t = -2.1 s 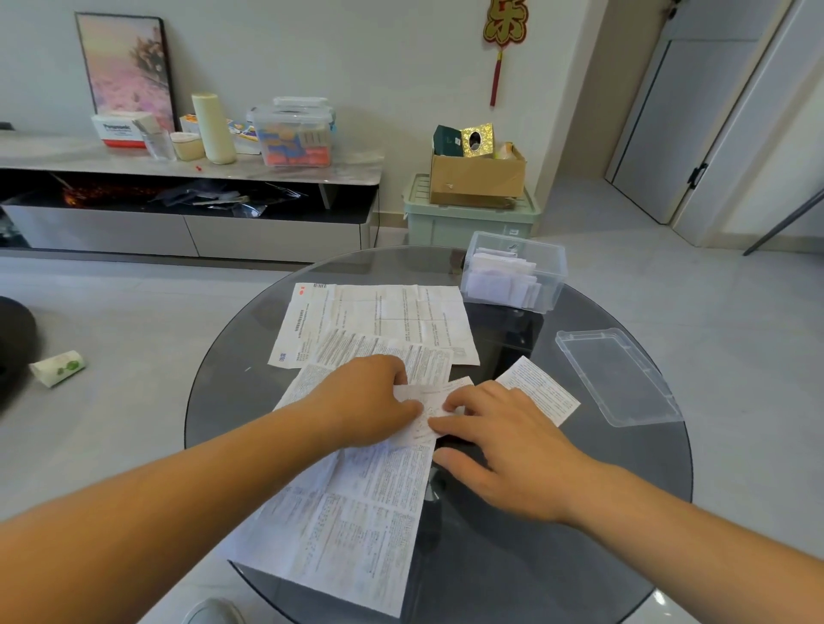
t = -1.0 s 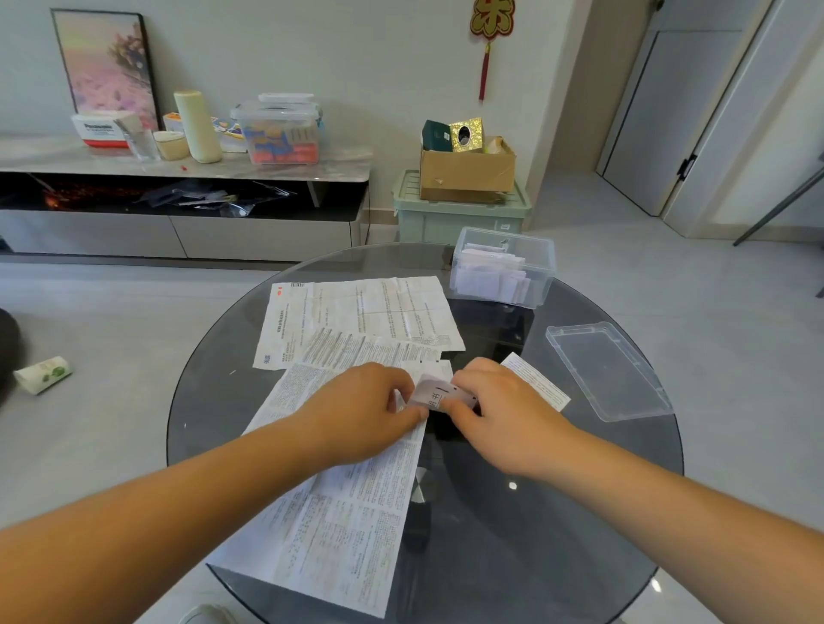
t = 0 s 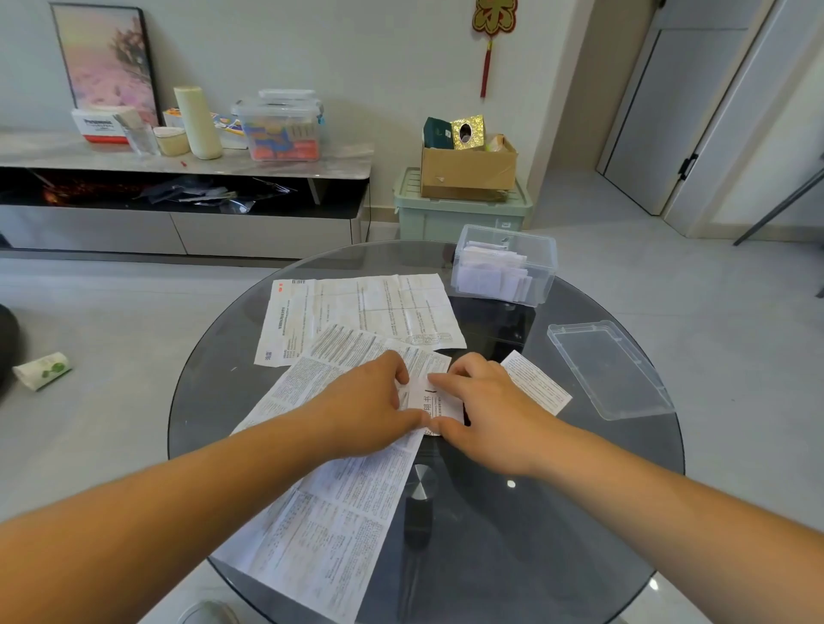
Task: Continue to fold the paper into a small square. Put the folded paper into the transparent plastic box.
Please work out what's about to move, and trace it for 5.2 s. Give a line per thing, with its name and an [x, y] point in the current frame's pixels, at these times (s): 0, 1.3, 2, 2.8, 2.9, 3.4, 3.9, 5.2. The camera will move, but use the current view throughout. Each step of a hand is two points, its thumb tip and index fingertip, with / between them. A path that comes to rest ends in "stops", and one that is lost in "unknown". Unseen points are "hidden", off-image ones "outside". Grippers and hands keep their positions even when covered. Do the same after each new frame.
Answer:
small white printed paper slip: [439, 400] [523, 386] [518, 400] [502, 384] [503, 376] [529, 206] [505, 223] [502, 239]
left hand: [435, 412]/[414, 381] [523, 365]/[527, 351] [511, 394]/[508, 367] [507, 379]/[495, 365] [507, 371]/[496, 362] [501, 255]/[494, 216] [501, 286]/[492, 250] [495, 282]/[503, 227]
right hand: [424, 416]/[427, 361] [526, 385]/[541, 368] [525, 394]/[528, 377] [514, 375]/[513, 352] [510, 368]/[508, 355] [540, 199]/[542, 202] [513, 219]/[509, 221] [512, 230]/[496, 232]

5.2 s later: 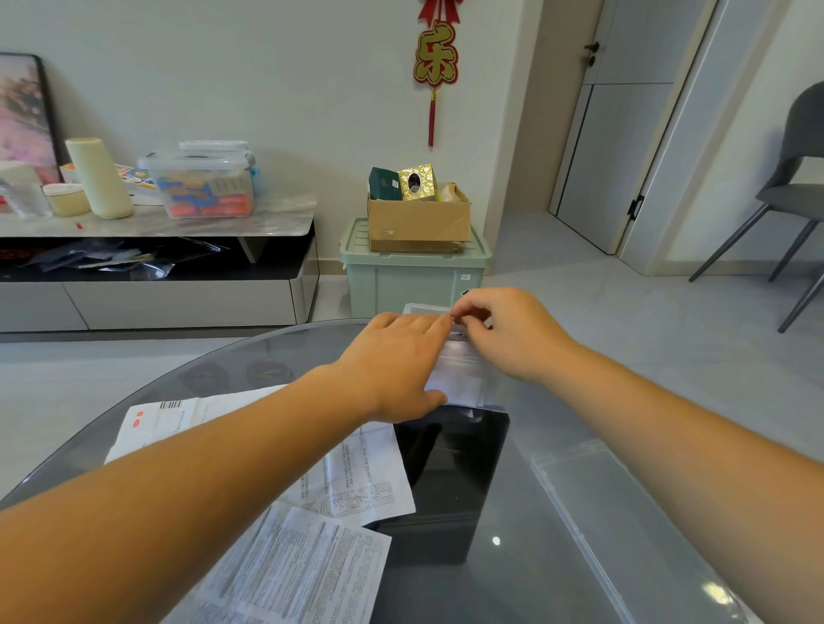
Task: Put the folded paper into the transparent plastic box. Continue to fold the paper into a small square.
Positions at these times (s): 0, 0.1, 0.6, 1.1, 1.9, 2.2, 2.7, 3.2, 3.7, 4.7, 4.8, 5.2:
long printed leaflet: [290, 573] [290, 573] [290, 573] [289, 585] [367, 592] [384, 578] [375, 487] [362, 493] [363, 521] [349, 602] [353, 589] [377, 486]
left hand: [453, 390]/[457, 311] [451, 391]/[456, 317] [436, 376]/[428, 305] outside outside outside outside outside/[208, 621] outside/[224, 571] outside outside outside/[264, 612]
right hand: [470, 315]/[449, 318] [467, 324]/[446, 329] [485, 335]/[472, 326] outside outside outside outside/[395, 599] outside/[382, 523] outside outside outside outside/[421, 603]

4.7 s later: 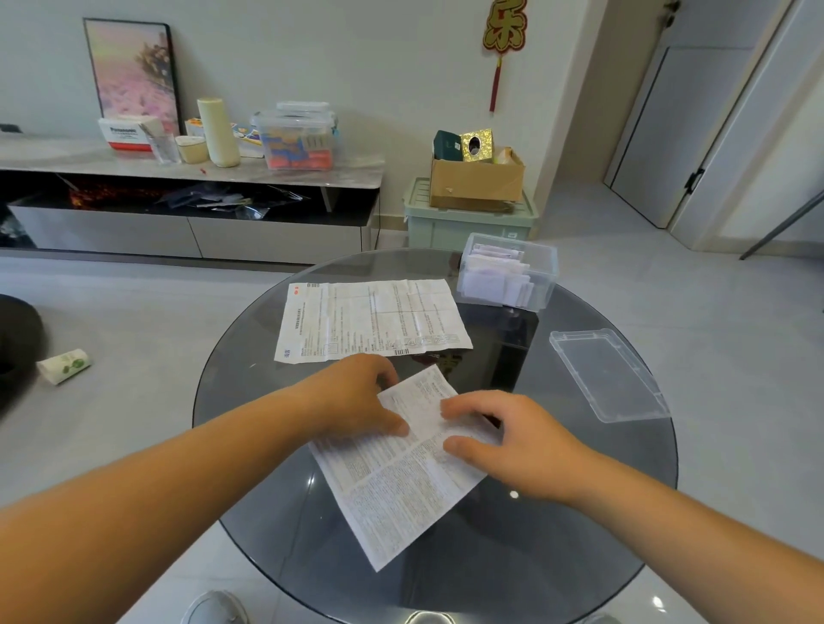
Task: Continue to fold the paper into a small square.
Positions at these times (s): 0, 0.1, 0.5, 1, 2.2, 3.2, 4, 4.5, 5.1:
long printed leaflet: [402, 463] [405, 455] [428, 385] [459, 354] [451, 414] [431, 437] [479, 347] [451, 405] [450, 413]
left hand: [409, 427]/[400, 392] [397, 404]/[397, 385] [398, 354]/[408, 345] [411, 359]/[415, 359] [434, 430]/[450, 418] [444, 446]/[428, 398] [453, 357]/[436, 354] [436, 418]/[423, 370] [436, 424]/[436, 373]
right hand: [442, 442]/[437, 413] [449, 418]/[450, 390] [485, 360]/[480, 365] [490, 372]/[481, 354] [442, 431]/[470, 421] [474, 428]/[472, 403] [493, 351]/[480, 349] [452, 426]/[469, 365] [471, 431]/[466, 377]

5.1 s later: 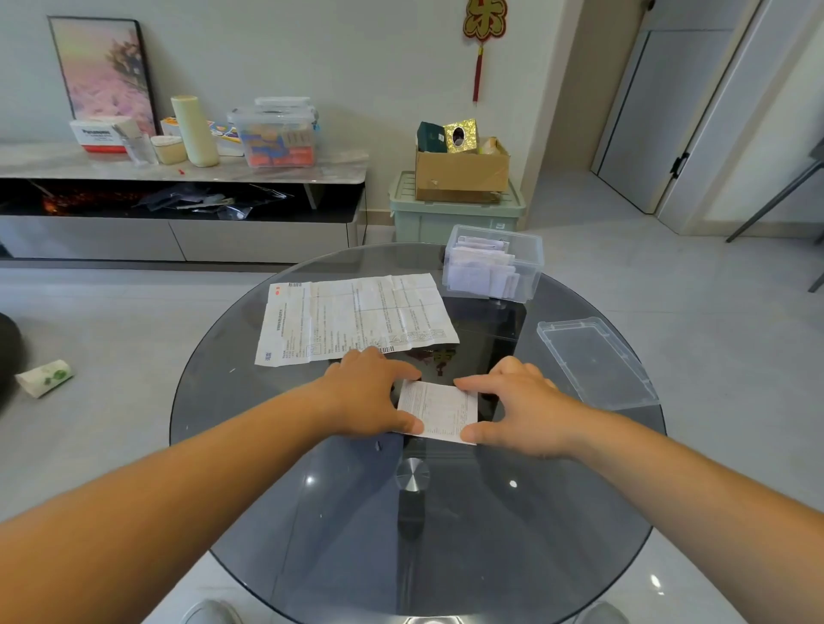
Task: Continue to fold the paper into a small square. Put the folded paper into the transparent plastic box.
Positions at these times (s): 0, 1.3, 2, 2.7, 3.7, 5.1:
long printed leaflet: [438, 410] [435, 412] [506, 207] [494, 223] [484, 230] [486, 239]
left hand: [423, 422]/[423, 370] [439, 407]/[425, 386] [498, 231]/[486, 223] [493, 284]/[484, 252] [492, 282]/[496, 236] [486, 279]/[485, 225]
right hand: [459, 428]/[453, 373] [436, 407]/[434, 383] [520, 201]/[520, 202] [501, 214]/[500, 217] [498, 224]/[491, 229] [501, 241]/[486, 249]

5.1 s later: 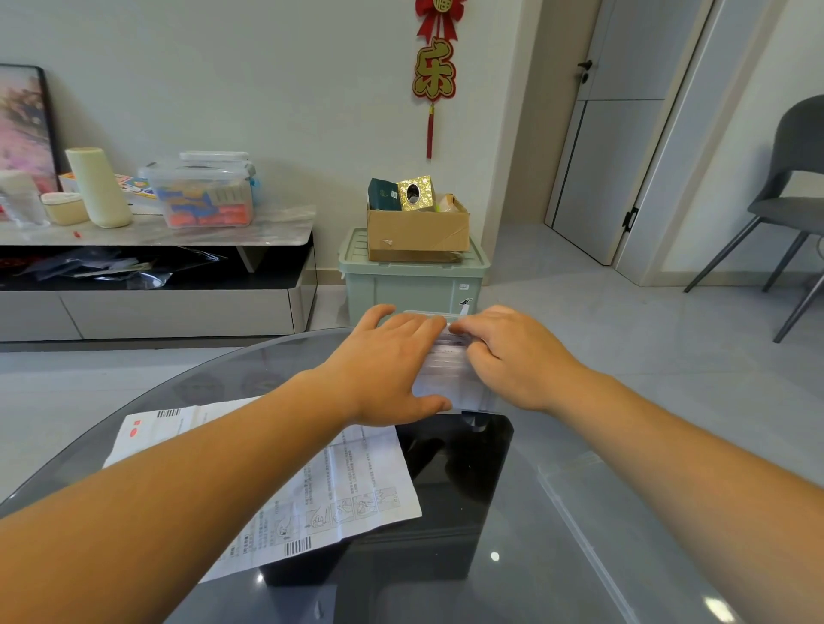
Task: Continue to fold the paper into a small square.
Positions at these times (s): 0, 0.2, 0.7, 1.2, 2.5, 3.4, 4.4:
wide printed leaflet with red logo: [296, 486] [296, 486] [229, 506] outside outside outside outside
left hand: [455, 398]/[449, 316] [441, 394]/[422, 296] outside/[271, 550] outside outside/[192, 581] outside outside
right hand: [474, 342]/[453, 346] [485, 331]/[466, 323] outside/[332, 592] outside outside/[437, 593] outside outside

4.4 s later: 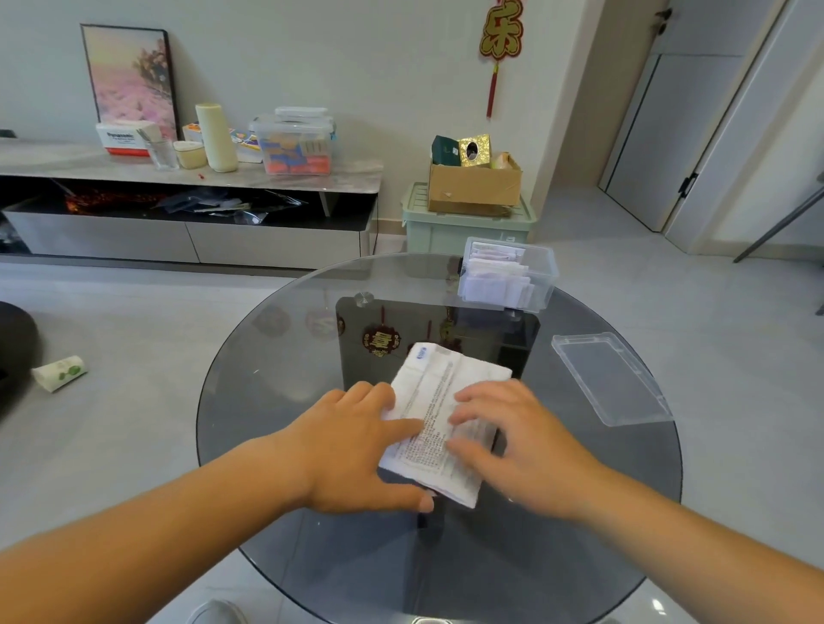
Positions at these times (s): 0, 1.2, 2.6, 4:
wide printed leaflet with red logo: [438, 422] [436, 440] [443, 411] [452, 415]
left hand: [434, 494]/[431, 412] [431, 461]/[430, 445] [423, 417]/[434, 390] [435, 422]/[426, 418]
right hand: [445, 438]/[444, 420] [475, 426]/[475, 451] [465, 428]/[468, 388] [457, 417]/[448, 393]

